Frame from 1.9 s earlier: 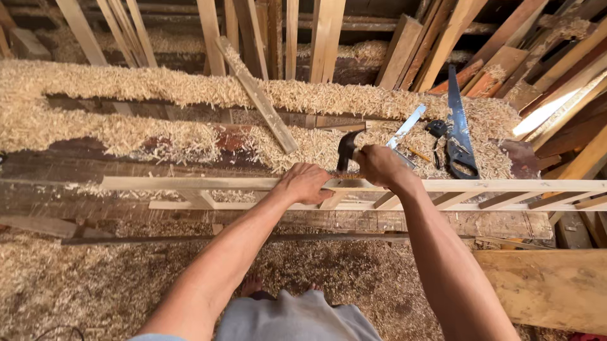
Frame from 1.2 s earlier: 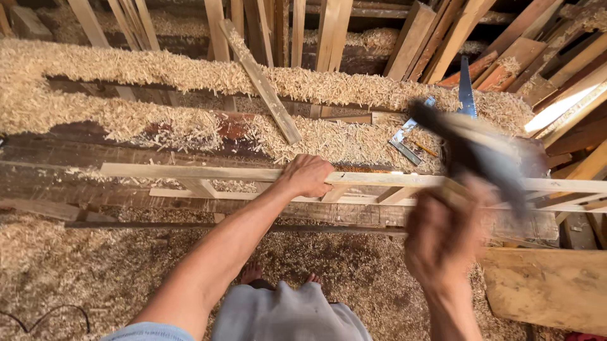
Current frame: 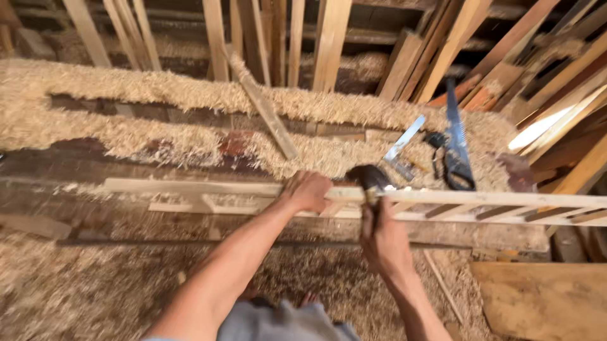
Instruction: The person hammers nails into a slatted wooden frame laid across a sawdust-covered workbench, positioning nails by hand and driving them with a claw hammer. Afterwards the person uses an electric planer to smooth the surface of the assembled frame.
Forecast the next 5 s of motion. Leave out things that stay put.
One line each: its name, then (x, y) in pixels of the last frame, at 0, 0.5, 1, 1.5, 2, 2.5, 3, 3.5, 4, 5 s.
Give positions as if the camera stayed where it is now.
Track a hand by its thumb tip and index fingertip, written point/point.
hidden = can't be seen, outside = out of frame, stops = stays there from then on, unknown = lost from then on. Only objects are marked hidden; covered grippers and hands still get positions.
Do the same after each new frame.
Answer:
claw hammer with wooden handle: (372, 194) (367, 146) (378, 167) (368, 225) (374, 182) (329, 160) (380, 183) (365, 217) (396, 201) (479, 194)
small steel nail: hidden hidden hidden hidden hidden hidden (337, 178) (347, 187) (347, 192) (346, 196)
left hand: (334, 200)/(320, 196) (319, 201)/(318, 197) (326, 202)/(322, 196) (333, 203)/(317, 194) (322, 146)/(341, 154) (319, 144)/(332, 163) (336, 185)/(339, 182) (342, 190)/(346, 188) (344, 193)/(347, 194) (333, 183)/(340, 180)
right hand: (366, 208)/(368, 208) (365, 153)/(362, 152) (379, 179)/(381, 161) (369, 231)/(375, 233) (351, 194)/(361, 198) (317, 170)/(318, 168) (366, 185)/(370, 192) (365, 217)/(364, 218) (390, 212)/(386, 209) (442, 210)/(438, 201)

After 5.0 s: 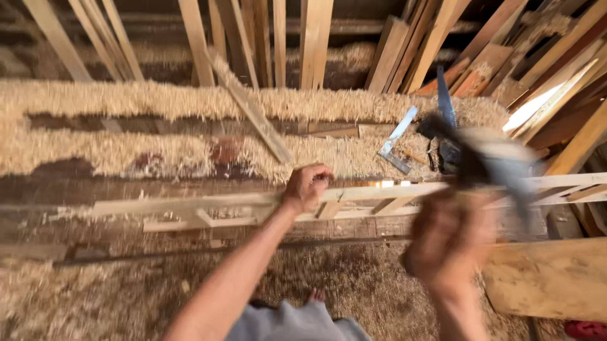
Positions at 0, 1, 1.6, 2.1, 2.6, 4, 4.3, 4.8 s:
claw hammer with wooden handle: (471, 189) (368, 204) (387, 193) (422, 192) (364, 204) (364, 174) (361, 171) (345, 178)
left hand: (327, 183)/(334, 179) (343, 198)/(339, 198) (323, 170)/(325, 173) (319, 165)/(323, 170) (310, 163)/(320, 164) (336, 173)/(334, 165) (287, 171)/(288, 168) (271, 197)/(273, 193)
right hand: (436, 208)/(432, 199) (366, 213)/(366, 211) (385, 216)/(380, 215) (407, 205)/(404, 206) (368, 209)/(372, 214) (341, 176)/(349, 179) (340, 175)/(349, 176) (329, 181)/(333, 184)

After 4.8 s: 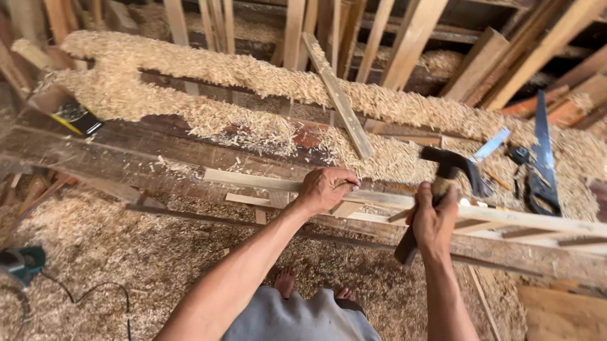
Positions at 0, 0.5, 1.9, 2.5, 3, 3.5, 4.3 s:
claw hammer with wooden handle: (442, 187) (407, 202) (320, 234) (324, 226) (326, 234) (483, 237) (493, 203)
left hand: (353, 189)/(355, 186) (351, 186)/(353, 189) (341, 200)/(331, 193) stops
right hand: (425, 186)/(427, 190) (389, 206)/(394, 186) (325, 239)/(329, 232) (328, 236)/(331, 227) (331, 245)/(334, 238) (431, 234)/(434, 226) (456, 218)/(434, 217)

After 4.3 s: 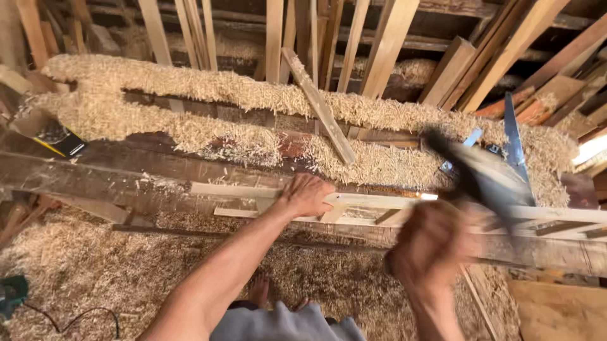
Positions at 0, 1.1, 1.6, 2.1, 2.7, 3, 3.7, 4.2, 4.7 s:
claw hammer with wooden handle: (460, 199) (379, 192) (321, 162) (337, 163) (361, 210) (365, 210) (368, 199) (364, 203) (354, 213)
left hand: (328, 206)/(320, 201) (316, 202)/(320, 180) (295, 148)/(310, 126) (320, 170)/(325, 174) (325, 185)/(328, 181) (329, 192)/(332, 189) (330, 193)/(332, 194) (314, 176)/(317, 164) (312, 173)/(316, 164)
right hand: (429, 215)/(410, 216) (368, 196)/(376, 201) (304, 172)/(314, 163) (321, 173)/(330, 167) (357, 210)/(359, 211) (359, 207)/(363, 211) (358, 205)/(358, 195) (368, 210)/(366, 206) (353, 219)/(351, 224)

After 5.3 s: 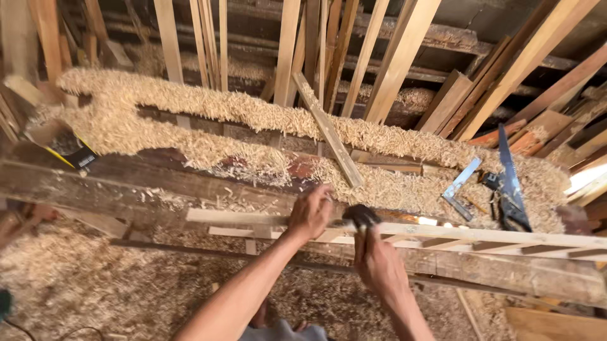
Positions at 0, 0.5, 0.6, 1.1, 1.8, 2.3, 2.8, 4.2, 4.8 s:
claw hammer with wooden handle: (363, 227) (384, 212) (362, 196) (342, 175) (361, 180) (347, 180) (316, 186) (301, 218) (231, 235)
small steel nail: hidden hidden hidden hidden (329, 173) (305, 167) (261, 197) stops
left hand: (332, 202)/(333, 192) (330, 218)/(335, 207) (338, 190)/(337, 179) (322, 165)/(332, 176) (327, 175)/(328, 176) (304, 170)/(306, 169) (264, 198)/(265, 199) (250, 209)/(257, 204) (251, 208)/(263, 206)
right hand: (363, 230)/(368, 231) (373, 212)/(373, 216) (348, 205)/(355, 204) (324, 182)/(336, 178) (338, 170)/(350, 176) (335, 170)/(338, 177) (313, 189)/(312, 192) (294, 225)/(287, 227) (227, 244)/(235, 240)

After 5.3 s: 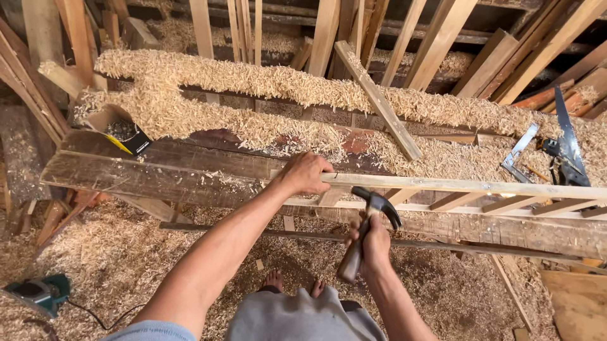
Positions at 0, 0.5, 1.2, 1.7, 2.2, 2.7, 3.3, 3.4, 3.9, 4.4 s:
claw hammer with wooden handle: (368, 220) (374, 218) (388, 167) (452, 162) (360, 179) (329, 158) (364, 157) (373, 165) (374, 186) (378, 177)
small steel nail: hidden hidden hidden hidden hidden hidden (331, 167) (334, 166) (344, 175) (346, 176)
left hand: (327, 185)/(327, 181) (328, 187)/(324, 183) (332, 189)/(326, 184) (328, 179)/(329, 165) (311, 144)/(323, 130) (313, 152)/(321, 126) (329, 175)/(334, 172) (330, 172)/(335, 168) (339, 177)/(343, 176) (342, 175)/(346, 171)
right hand: (373, 216)/(360, 219) (373, 215)/(367, 223) (395, 171)/(382, 174) (383, 188)/(386, 181) (357, 188)/(362, 183) (315, 161)/(323, 158) (351, 162)/(356, 165) (360, 168)/(363, 171) (370, 187)/(371, 192) (374, 182)/(375, 178)

